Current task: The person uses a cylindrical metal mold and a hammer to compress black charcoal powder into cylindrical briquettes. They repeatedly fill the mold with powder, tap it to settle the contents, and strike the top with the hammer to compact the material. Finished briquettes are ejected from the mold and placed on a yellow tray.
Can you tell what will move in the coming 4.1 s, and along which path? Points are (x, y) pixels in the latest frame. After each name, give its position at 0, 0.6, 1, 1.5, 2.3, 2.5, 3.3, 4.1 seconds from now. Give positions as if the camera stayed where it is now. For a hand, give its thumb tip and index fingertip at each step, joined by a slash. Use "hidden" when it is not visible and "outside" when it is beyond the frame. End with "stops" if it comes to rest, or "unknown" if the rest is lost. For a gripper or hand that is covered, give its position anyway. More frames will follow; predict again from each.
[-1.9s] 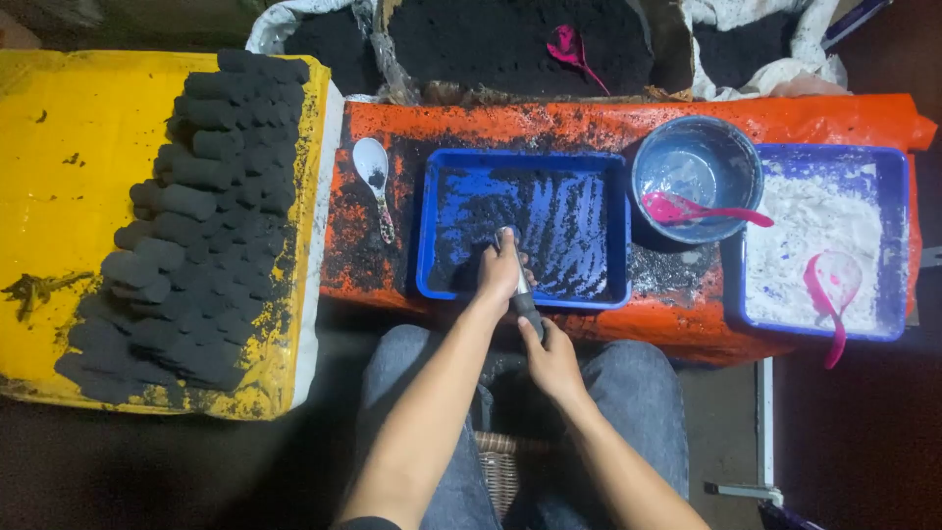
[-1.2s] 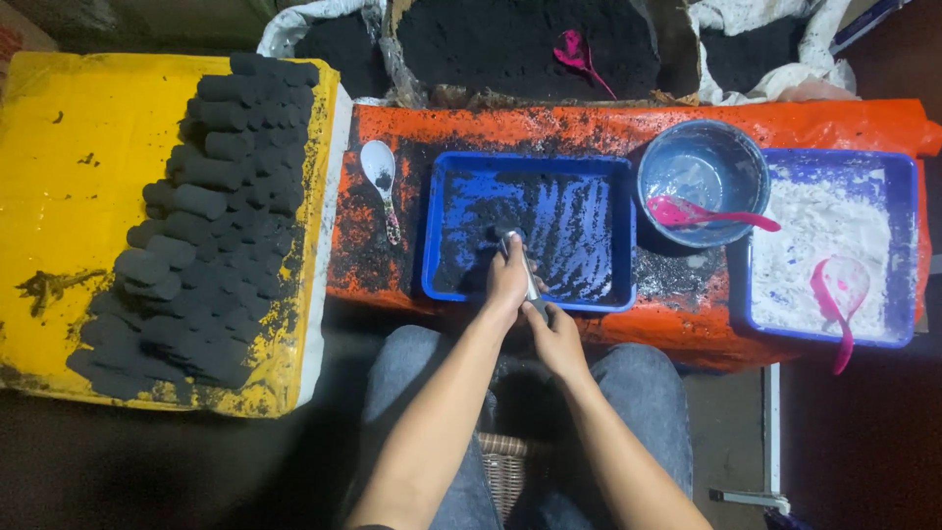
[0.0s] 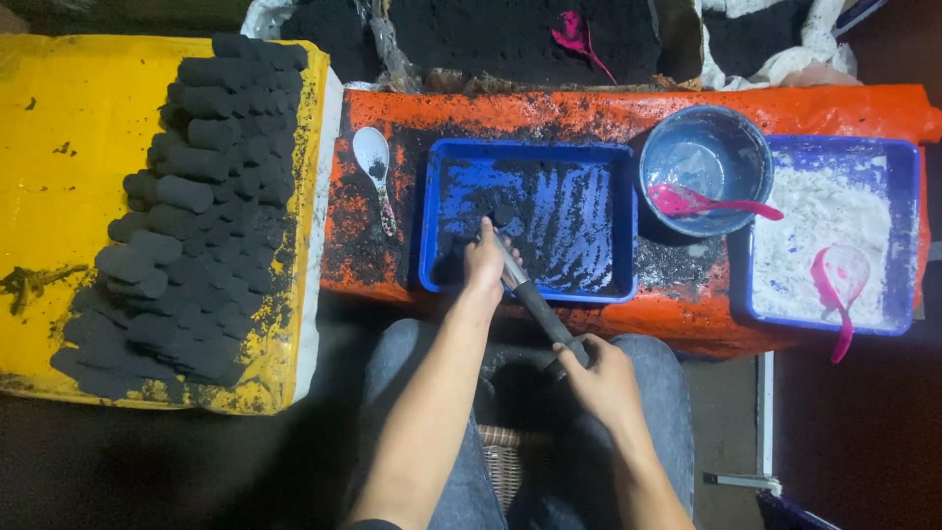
cylindrical metal mold: (508, 264) (479, 255) (478, 240) (463, 235) (465, 240) (464, 240) (459, 234) (459, 234)
black tamping rod: (551, 324) (550, 336) (626, 242) (607, 243) (599, 258) stops
cylindrical charcoal briquette: (503, 213) (503, 213) (503, 213) (503, 213) (503, 213) (503, 213) (522, 207) (503, 225)
left hand: (485, 218)/(498, 237) (461, 211)/(476, 226) (504, 236)/(490, 241) (479, 236)/(459, 227) (478, 244)/(456, 230) (478, 245)/(455, 231) (464, 215)/(457, 212) (462, 213)/(458, 213)
right hand: (556, 346)/(564, 358) (558, 358)/(567, 371) (620, 259)/(650, 247) (600, 262)/(624, 249) (584, 283)/(618, 275) (580, 276)/(619, 263) (507, 210)/(522, 197) (500, 236)/(513, 219)

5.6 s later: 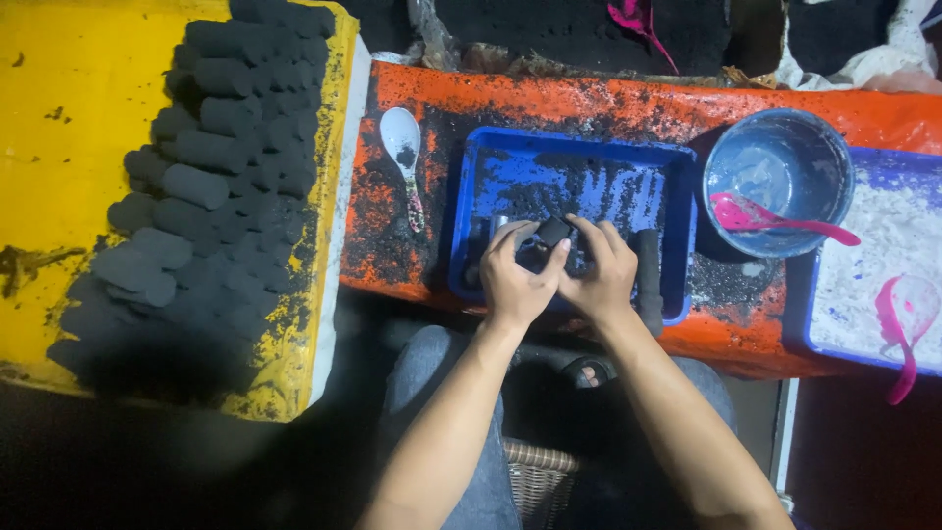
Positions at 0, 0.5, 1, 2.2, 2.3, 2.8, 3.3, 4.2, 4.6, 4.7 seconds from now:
cylindrical charcoal briquette: (553, 233) (543, 244) (531, 249) (461, 284) (456, 282) (18, 74) (152, 157) (166, 168) stops
left hand: (569, 244)/(539, 227) (557, 252)/(532, 234) (521, 256)/(495, 241) (486, 291)/(454, 279) (480, 287)/(447, 278) (44, 90)/outside (167, 179)/(136, 137) (155, 186)/(168, 141) stops
right hand: (559, 243)/(565, 217) (551, 253)/(554, 234) (528, 266)/(538, 237) (471, 307)/(477, 268) (472, 310)/(473, 260) (528, 325)/(536, 284) (542, 307)/(548, 275) stops

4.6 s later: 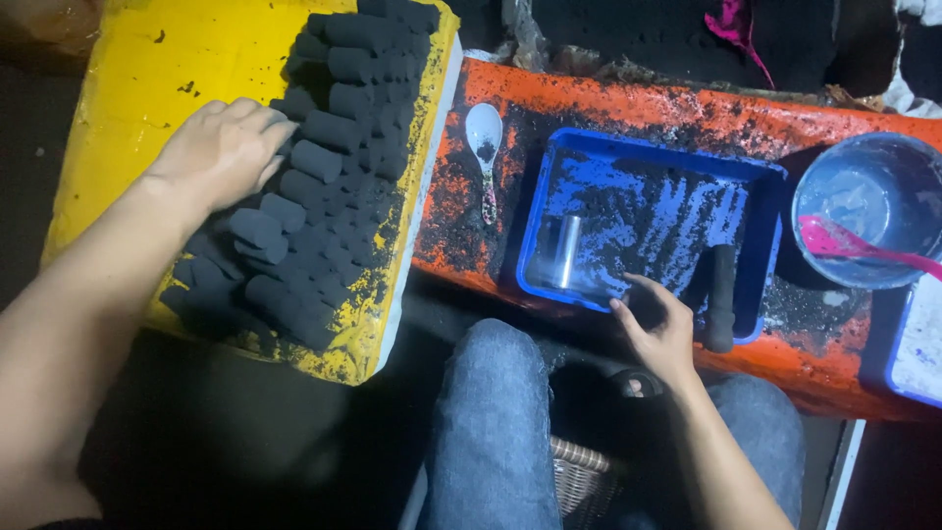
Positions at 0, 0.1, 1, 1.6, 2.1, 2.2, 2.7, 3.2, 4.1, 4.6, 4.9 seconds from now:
cylindrical metal mold: (567, 252) (567, 252) (567, 252) (567, 252) (567, 252) (567, 252) (571, 240) (587, 220) (580, 203) (563, 185) (553, 182)
black tamping rod: (721, 297) (721, 297) (721, 297) (721, 297) (721, 297) (721, 297) (726, 288) (767, 264) (756, 262) stops
cylindrical charcoal briquette: (284, 146) (284, 146) (281, 141) (260, 140) hidden hidden hidden hidden hidden hidden hidden
left hand: (275, 157)/(288, 122) (274, 160)/(290, 122) (278, 159)/(291, 117) (264, 164)/(264, 108) (520, 167)/(496, 178) (578, 233)/(543, 233) (590, 266)/(556, 260) (584, 216)/(593, 232) (585, 197)/(588, 217) (572, 186)/(558, 191) (572, 182)/(550, 181)
right hand: (616, 304)/(623, 276) (615, 303)/(622, 276) (614, 302)/(620, 278) (620, 303)/(625, 278) (694, 278)/(704, 268) (707, 280)/(719, 271) (696, 309)/(732, 297) (739, 273)/(776, 273) (741, 303)/(776, 304) (728, 303)/(765, 297) (727, 305)/(774, 294)

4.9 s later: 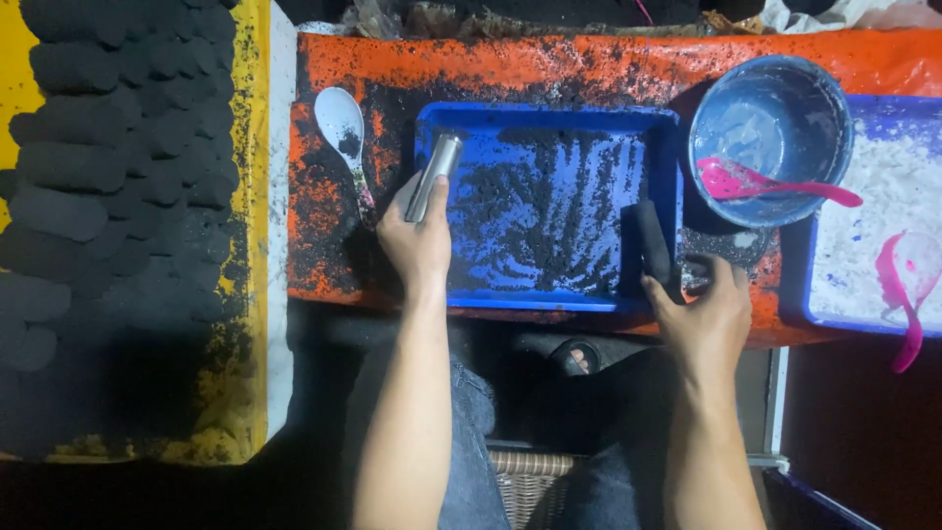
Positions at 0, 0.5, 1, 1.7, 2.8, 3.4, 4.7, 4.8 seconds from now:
cylindrical metal mold: (433, 178) (425, 178) (415, 188) (403, 180) stops
black tamping rod: (656, 250) (615, 249) stops
left hand: (451, 176)/(429, 178) (442, 175)/(419, 179) (418, 176)/(408, 184) (379, 166)/(397, 192) (375, 168)/(388, 194) (378, 167)/(391, 193) (384, 165)/(392, 193) (386, 164)/(392, 194)
right hand: (647, 283)/(692, 262) (571, 213)/(616, 176) (513, 184)/(559, 144) (492, 176)/(492, 140) (448, 213)/(433, 203) (453, 252)/(432, 212) (504, 264)/(468, 231) (507, 246)/(527, 198)

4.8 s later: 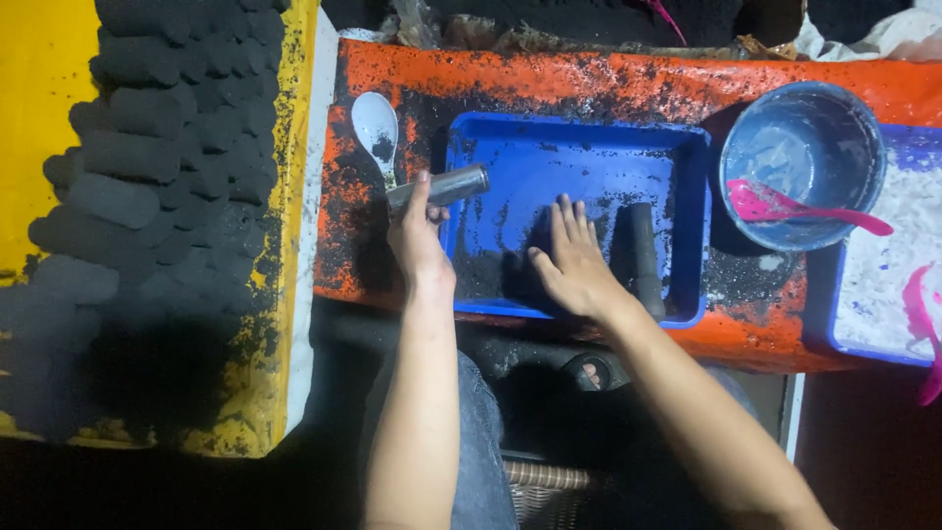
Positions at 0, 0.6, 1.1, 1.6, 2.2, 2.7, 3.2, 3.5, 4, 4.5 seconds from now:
black tamping rod: (645, 261) (640, 251) (563, 151) (462, 117) (465, 141) stops
left hand: (421, 169)/(424, 199) (422, 168)/(429, 194) (419, 169)/(429, 198) (416, 173)/(421, 181) (428, 170)/(439, 200) stops
right hand: (531, 255)/(552, 209) (603, 294)/(656, 249) (572, 162)/(587, 123) (466, 129)/(469, 62) (544, 277)/(565, 233) (640, 191)/(651, 162) (636, 280)/(655, 286) (627, 307)/(629, 304) (597, 313)/(607, 303) (556, 294)/(563, 249)

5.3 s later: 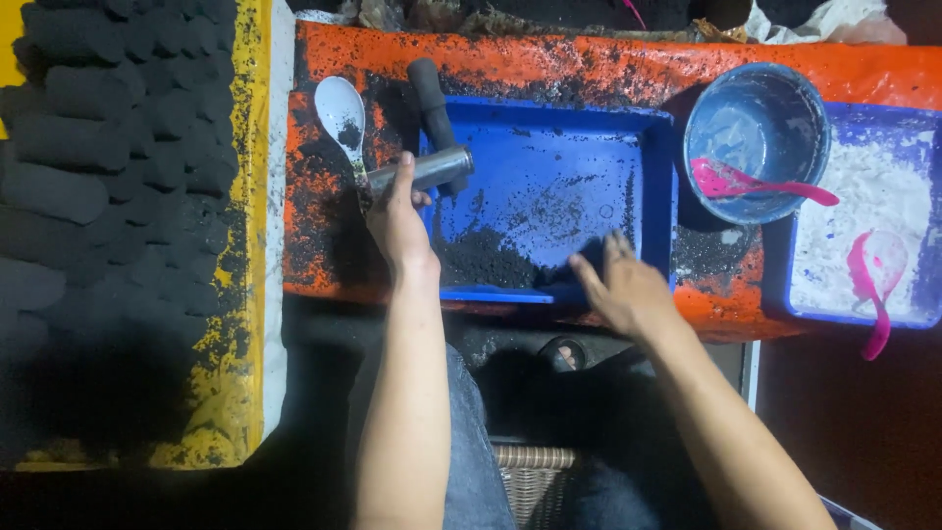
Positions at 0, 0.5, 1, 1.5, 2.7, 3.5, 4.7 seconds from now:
cylindrical metal mold: (421, 172) (421, 172) (421, 172) (416, 171) (414, 170) (418, 170) (478, 193)
left hand: (405, 153)/(417, 180) (405, 153)/(415, 179) (406, 153)/(417, 178) (401, 152)/(413, 179) (402, 152)/(415, 180) (406, 151)/(417, 183) (520, 190)/(491, 177)
right hand: (567, 263)/(603, 242) (571, 269)/(608, 257) (516, 258)/(514, 251) (510, 253)/(507, 245) (467, 270)/(444, 251) (479, 260)/(465, 227) (539, 224)/(548, 204)

